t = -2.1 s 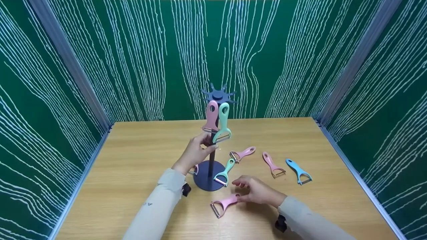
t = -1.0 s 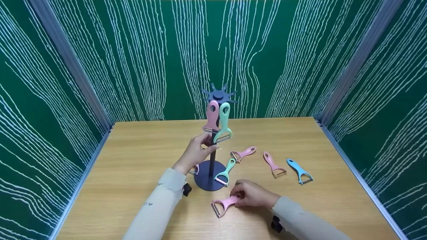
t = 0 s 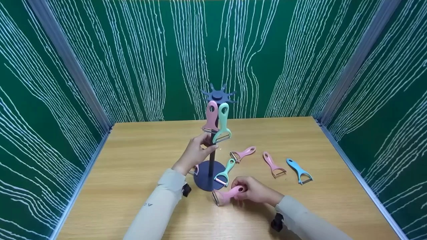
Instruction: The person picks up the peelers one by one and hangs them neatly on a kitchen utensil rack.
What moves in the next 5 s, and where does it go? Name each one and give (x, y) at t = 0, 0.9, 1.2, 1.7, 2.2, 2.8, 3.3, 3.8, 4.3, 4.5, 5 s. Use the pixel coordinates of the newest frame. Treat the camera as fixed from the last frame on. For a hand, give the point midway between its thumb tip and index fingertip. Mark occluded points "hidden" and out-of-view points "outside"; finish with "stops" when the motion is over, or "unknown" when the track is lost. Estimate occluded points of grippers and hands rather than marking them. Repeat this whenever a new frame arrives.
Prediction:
pink peeler: (227, 195) (238, 177) (241, 170) (247, 163) (249, 154) (251, 143) (253, 134) (253, 128) (254, 122) (253, 120) (248, 115)
right hand: (241, 192) (246, 174) (247, 165) (252, 155) (254, 146) (257, 136) (259, 127) (260, 121) (260, 115) (260, 112) (255, 108)

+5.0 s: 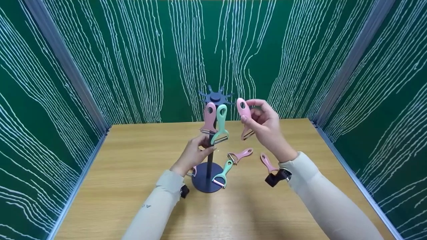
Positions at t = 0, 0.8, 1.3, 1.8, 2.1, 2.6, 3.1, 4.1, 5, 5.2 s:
pink peeler: (246, 117) (239, 115) (234, 117) (227, 120) stops
right hand: (252, 110) (245, 107) (241, 109) (236, 115) (237, 116) (246, 116) (253, 126) (245, 150) (234, 169) (233, 171)

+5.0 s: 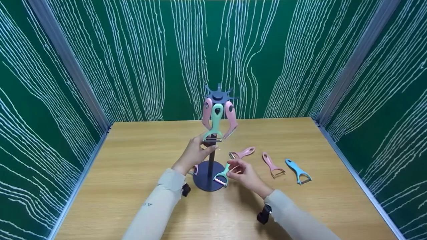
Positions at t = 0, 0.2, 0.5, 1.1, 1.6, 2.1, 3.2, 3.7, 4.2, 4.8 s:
mint green peeler: (225, 173) (225, 173) (225, 173) (225, 173) (230, 174) (235, 174) (242, 164) (245, 155) (247, 146) (248, 135)
right hand: (236, 167) (235, 170) (232, 173) (231, 175) (235, 179) (244, 175) (249, 164) (252, 154) (255, 145) (256, 135)

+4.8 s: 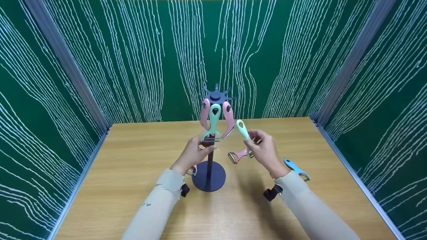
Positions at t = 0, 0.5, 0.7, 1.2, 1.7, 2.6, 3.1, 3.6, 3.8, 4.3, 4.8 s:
mint green peeler: (246, 135) (248, 131) (248, 128) (249, 121) (249, 114) (243, 109) (238, 112) (234, 118) (233, 119) (227, 123) (224, 122)
right hand: (254, 135) (255, 130) (255, 127) (256, 121) (257, 114) (251, 108) (245, 110) (241, 116) (240, 118) (236, 122) (239, 121)

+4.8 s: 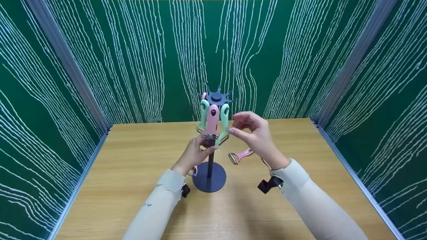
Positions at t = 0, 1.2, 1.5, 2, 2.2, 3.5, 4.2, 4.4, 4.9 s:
right hand: (240, 122) (274, 126) (278, 128) (287, 130) (289, 132) (302, 144) (304, 154) (304, 156) (303, 162)

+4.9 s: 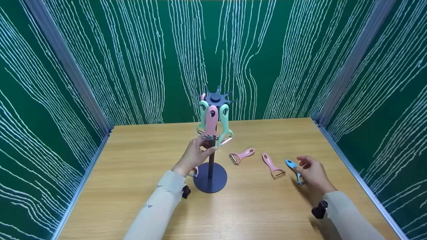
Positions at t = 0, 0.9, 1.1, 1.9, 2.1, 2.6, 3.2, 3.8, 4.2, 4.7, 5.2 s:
blue peeler: (297, 171) (297, 170) (296, 169) (297, 168) (297, 166) (296, 164) (294, 164) (287, 163) (281, 161) (274, 154) (269, 146)
right hand: (304, 162) (302, 164) (302, 164) (301, 164) (301, 161) (300, 160) (298, 159) (291, 157) (285, 154) (278, 148) (274, 142)

